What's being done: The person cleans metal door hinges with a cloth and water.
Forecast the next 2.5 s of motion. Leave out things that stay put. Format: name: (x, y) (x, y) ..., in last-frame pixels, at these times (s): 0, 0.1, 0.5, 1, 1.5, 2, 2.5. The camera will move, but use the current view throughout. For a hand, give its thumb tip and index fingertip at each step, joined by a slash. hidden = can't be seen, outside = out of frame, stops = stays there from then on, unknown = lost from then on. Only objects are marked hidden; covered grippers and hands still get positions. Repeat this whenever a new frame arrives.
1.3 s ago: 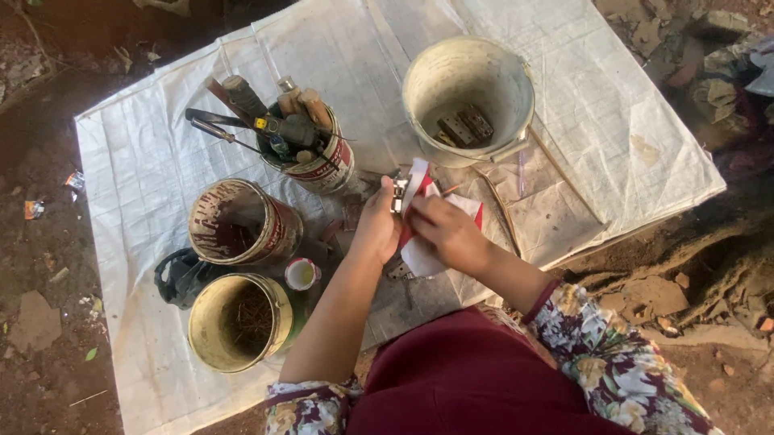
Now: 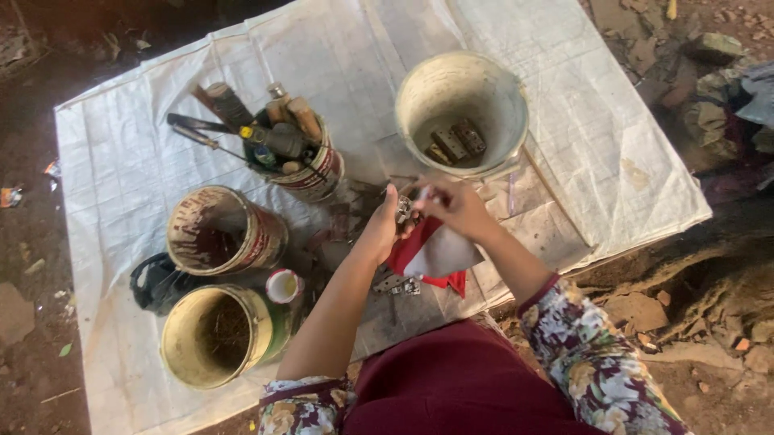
red and white cloth: (435, 254) (434, 256) (450, 227) (481, 215) (550, 157) (523, 189) (523, 189)
small shiny metal hinge: (404, 210) (410, 208) (398, 213) (387, 218) (385, 216) (378, 229) (375, 224)
left hand: (389, 189)/(415, 200) (395, 185)/(416, 196) (402, 204)/(397, 193) (383, 209)/(387, 203) (381, 209)/(386, 202) (374, 230)/(378, 227) (380, 235)/(383, 232)
right hand: (424, 200)/(424, 183) (419, 210)/(418, 200) (476, 153)/(476, 151) (532, 171)/(535, 138) (555, 152)/(555, 147) (445, 226)/(447, 221) (434, 225)/(445, 220)

